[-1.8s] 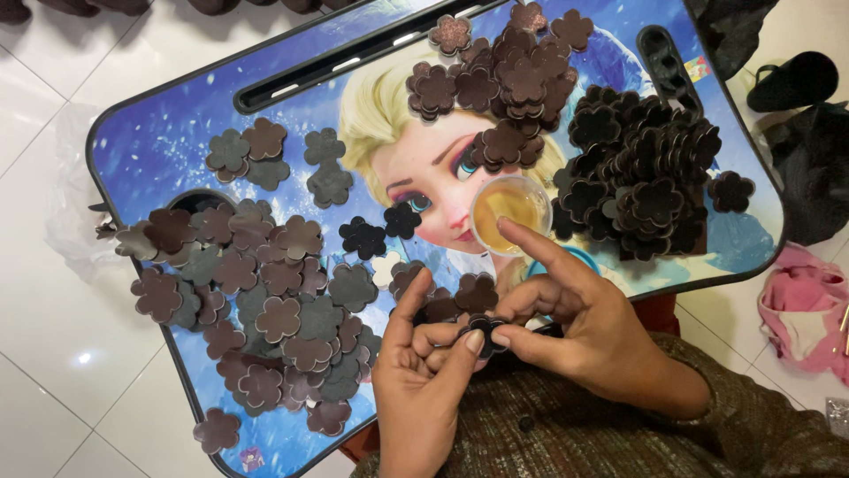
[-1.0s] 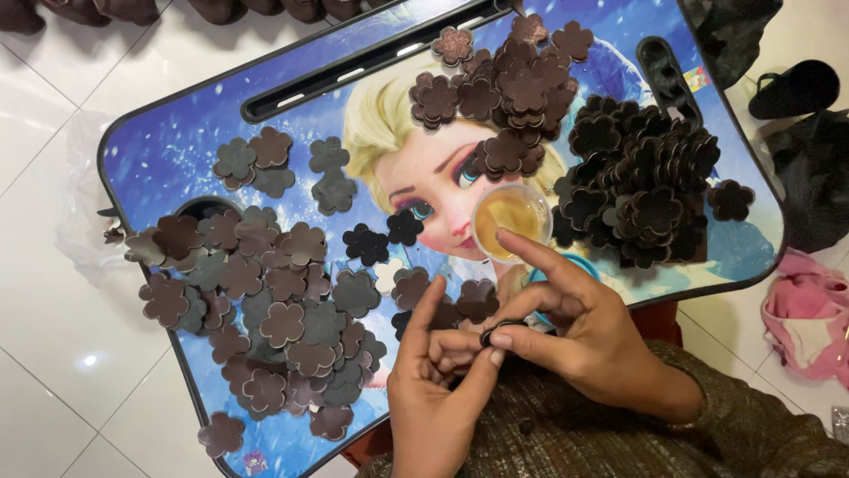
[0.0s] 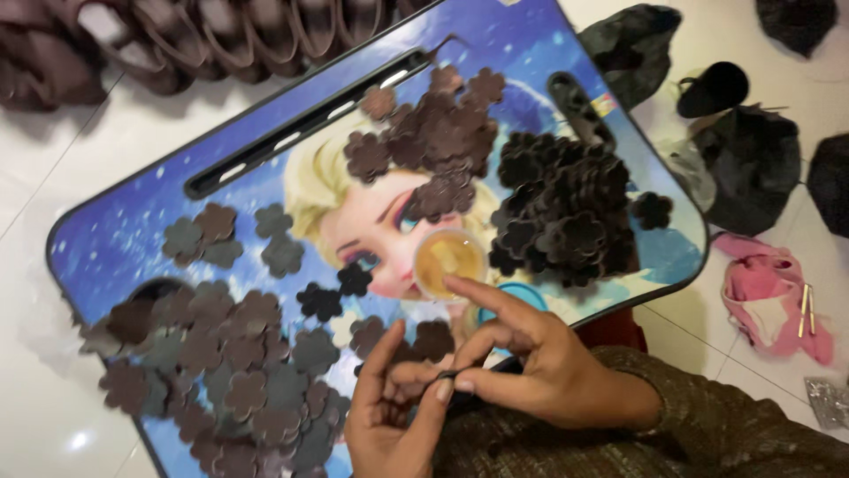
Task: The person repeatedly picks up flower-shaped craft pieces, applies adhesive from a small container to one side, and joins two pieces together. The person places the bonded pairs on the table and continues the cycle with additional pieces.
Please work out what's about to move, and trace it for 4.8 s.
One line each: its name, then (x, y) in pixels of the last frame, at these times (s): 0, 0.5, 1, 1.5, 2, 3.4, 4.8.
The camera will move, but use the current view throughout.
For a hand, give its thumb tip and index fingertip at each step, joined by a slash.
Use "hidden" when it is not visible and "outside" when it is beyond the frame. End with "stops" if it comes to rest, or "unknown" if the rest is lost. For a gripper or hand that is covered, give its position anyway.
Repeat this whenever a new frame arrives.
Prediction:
black bonded flower pair: (448, 378) (518, 317) (577, 236) stops
black flower piece with white back: hidden hidden hidden hidden hidden (431, 339) (441, 391)
left hand: (446, 387)/(396, 329) (451, 369)/(397, 315) (234, 421)/(193, 410) (315, 366)/(296, 321) (313, 372)/(304, 343) (410, 356)/(383, 302) (423, 386)/(391, 321)
right hand: (468, 386)/(451, 280) (546, 309)/(578, 199) (586, 242)/(652, 177) (568, 269)/(631, 219) (412, 330)/(411, 269) (484, 370)/(453, 345) (467, 384)/(453, 373)

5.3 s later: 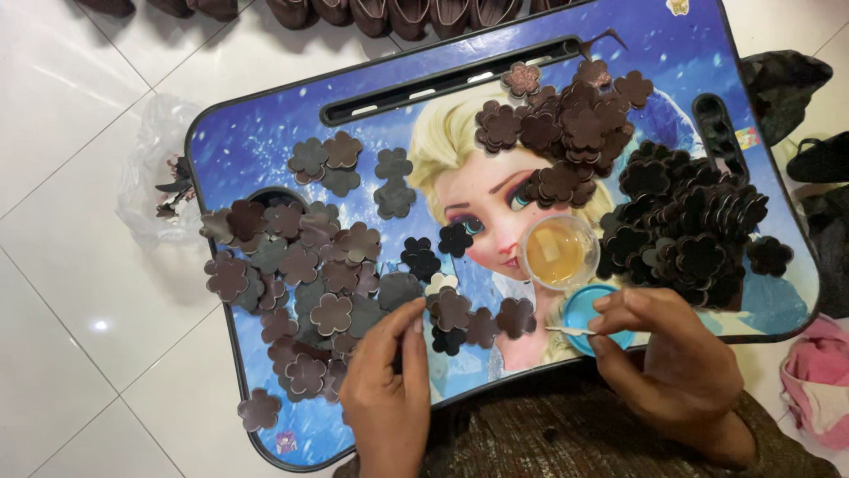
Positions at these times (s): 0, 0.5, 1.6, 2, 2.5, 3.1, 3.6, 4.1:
black flower piece with white back: (570, 331) (548, 333) (537, 349) (550, 345) (549, 352) (541, 348) (536, 346) (543, 349)
brown flower piece: (451, 309) (455, 303) (446, 317) (492, 335) (526, 344) (522, 344) (519, 339) (529, 341)
left hand: (420, 326)/(416, 303) (458, 322)/(438, 297) (435, 321)/(412, 278) (474, 332)/(467, 285) (497, 331)/(502, 285) (499, 331)/(501, 287) (527, 345)/(488, 282) (537, 351)/(490, 278)
right hand: (595, 340)/(632, 293) (576, 343)/(596, 288) (565, 357)/(579, 289) (582, 348)/(590, 266) (578, 353)/(572, 268) (567, 348)/(571, 264) (571, 345)/(583, 258) (571, 350)/(579, 260)

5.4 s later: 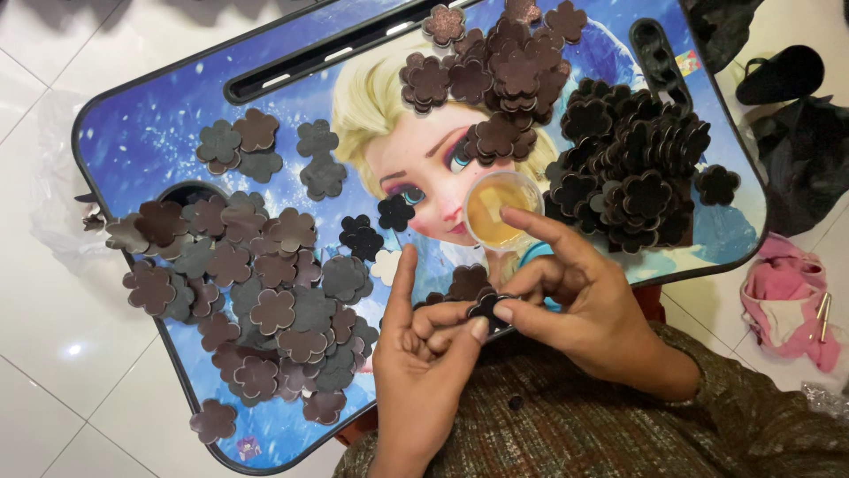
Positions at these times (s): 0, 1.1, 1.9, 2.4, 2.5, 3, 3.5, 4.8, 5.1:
black flower piece with white back: (488, 309) (500, 314) (654, 195) (659, 185) stops
brown flower piece: (480, 307) (498, 308) (663, 191) hidden hidden hidden hidden hidden hidden
black flower piece with white back: (395, 212) (395, 212) (395, 212) (395, 209) (398, 204) (395, 206) (395, 207) (466, 297) (470, 297)
left hand: (480, 325)/(406, 252) (495, 324)/(429, 251) (338, 287)/(315, 263) (411, 221)/(397, 200) (425, 214)/(409, 193) (415, 213)/(404, 196) (403, 241)/(398, 214) (435, 318)/(435, 318) (443, 320)/(440, 322)
right hand: (506, 315)/(509, 216) (520, 316)/(521, 213) (686, 189)/(813, 90) (648, 185)/(704, 138) (577, 235)/(597, 182) (487, 270)/(503, 193) (524, 317)/(531, 230) (518, 323)/(478, 310) (512, 319)/(469, 309)

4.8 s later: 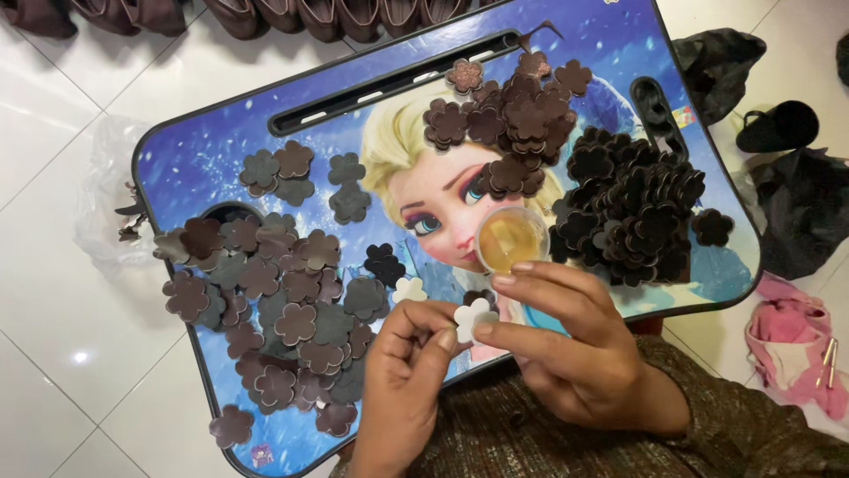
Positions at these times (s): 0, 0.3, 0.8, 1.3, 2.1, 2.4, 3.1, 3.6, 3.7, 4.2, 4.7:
black flower piece with white back: (475, 320) (478, 320) (476, 327) (500, 374) (509, 325) (495, 333) (495, 340) (494, 335) (492, 340) (486, 341) (481, 337)
brown flower piece: (296, 323) (296, 323) (296, 323) (296, 323) (296, 323) (296, 321) (458, 330) (476, 330) stops
left hand: (449, 334)/(449, 334) (455, 336)/(453, 337) (451, 335)/(448, 337) (468, 365)/(471, 368) (300, 364)/(277, 357) (283, 342)/(257, 339) (431, 335)/(419, 309) (434, 334)/(444, 290) (439, 334)/(448, 291) (446, 334)/(443, 287) (474, 340)/(433, 283)
right hand: (523, 340)/(489, 325) (518, 336)/(481, 325) (556, 361)/(521, 353) (517, 372)/(537, 309) (529, 331)/(546, 260) (517, 338)/(528, 270) (525, 337)/(537, 239) (519, 333)/(532, 239) (515, 336)/(528, 239) (506, 336)/(519, 239) (517, 327)/(535, 236)

